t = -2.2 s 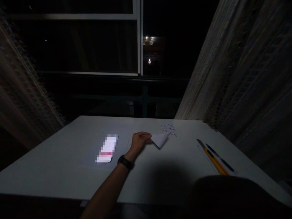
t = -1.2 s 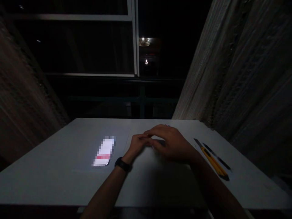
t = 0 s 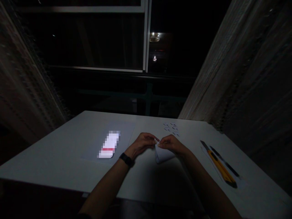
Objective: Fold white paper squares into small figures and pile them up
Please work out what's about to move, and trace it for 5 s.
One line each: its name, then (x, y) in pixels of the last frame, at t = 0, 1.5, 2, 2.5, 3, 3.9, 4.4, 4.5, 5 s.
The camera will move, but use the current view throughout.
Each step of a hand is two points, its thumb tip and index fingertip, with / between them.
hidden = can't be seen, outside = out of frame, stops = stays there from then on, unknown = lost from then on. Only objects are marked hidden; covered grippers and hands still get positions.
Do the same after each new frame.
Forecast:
left hand: (157, 143)/(157, 140) (156, 145)/(156, 142) (155, 147)/(156, 143) (154, 146)/(156, 144) (156, 141)/(156, 141) (156, 142)/(155, 141) (156, 135)/(156, 138) stops

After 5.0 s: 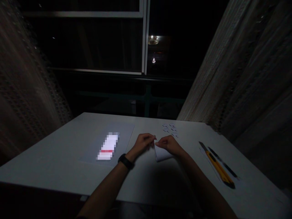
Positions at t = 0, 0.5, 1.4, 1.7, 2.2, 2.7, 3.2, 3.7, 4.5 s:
folded white paper triangle: (162, 153) (163, 157) (163, 156) (163, 156) (162, 156) (162, 155) (161, 156) (158, 139) (160, 136)
left hand: (155, 138)/(156, 141) (156, 146)/(156, 144) (156, 144)/(156, 144) (156, 144)/(155, 144) (155, 142)/(155, 143) (155, 142)/(155, 144) (159, 149)/(158, 148) (153, 136)/(153, 136) (153, 136)/(152, 135)
right hand: (156, 144)/(158, 147) (156, 148)/(159, 151) (156, 148)/(159, 150) (156, 147)/(159, 150) (159, 151)/(158, 150) (158, 152)/(163, 152) (157, 153)/(162, 154) (165, 134)/(173, 120) (156, 140)/(156, 137)

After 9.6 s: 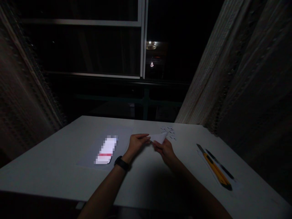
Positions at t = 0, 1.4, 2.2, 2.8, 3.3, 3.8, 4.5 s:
right hand: (154, 142)/(157, 138) (157, 141)/(158, 138) (154, 143)/(155, 140) (154, 142)/(157, 145) (157, 141)/(160, 144) (158, 139)/(162, 143) (160, 138)/(164, 141)

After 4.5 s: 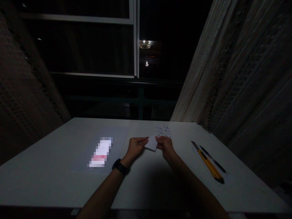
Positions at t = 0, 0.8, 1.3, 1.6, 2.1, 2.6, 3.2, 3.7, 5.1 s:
folded white paper triangle: (151, 143) (152, 144) (153, 143) (154, 144) (154, 143) (156, 144) (155, 141) (153, 140) (153, 151)
left hand: (148, 141)/(148, 138) (149, 141)/(149, 138) (149, 142)/(149, 139) (150, 142)/(150, 138) (150, 142)/(150, 139) (152, 142)/(152, 139) (150, 140)/(150, 137) (150, 141)/(149, 137) (152, 146)/(151, 149)
right hand: (155, 138)/(159, 141) (157, 137)/(160, 139) (157, 137)/(161, 139) (158, 137)/(161, 138) (159, 136)/(161, 136) (163, 135)/(165, 135) (171, 131)/(172, 130) (156, 135)/(158, 140) (153, 141)/(154, 144)

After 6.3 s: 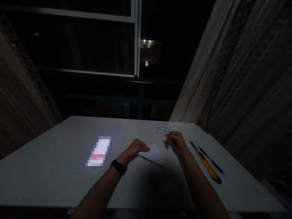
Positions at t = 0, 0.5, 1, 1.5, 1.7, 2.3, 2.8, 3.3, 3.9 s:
folded white paper triangle: (153, 155) (151, 153) (147, 148) (150, 146) (154, 141) (159, 138) (155, 140) (155, 142) (154, 138)
left hand: (151, 149)/(148, 152) (152, 143)/(151, 147) (146, 136)/(144, 142) (150, 134)/(148, 140) (151, 137)/(150, 142) (151, 140)/(151, 146) (156, 149)/(151, 131) (155, 150)/(153, 135) (153, 143)/(150, 135)
right hand: (164, 137)/(167, 141) (150, 147)/(154, 151) (158, 150)/(160, 155) (152, 141)/(155, 147) (158, 138)/(159, 145) (164, 135)/(164, 141) (160, 137)/(160, 143) (159, 138)/(159, 143) (162, 135)/(158, 139)

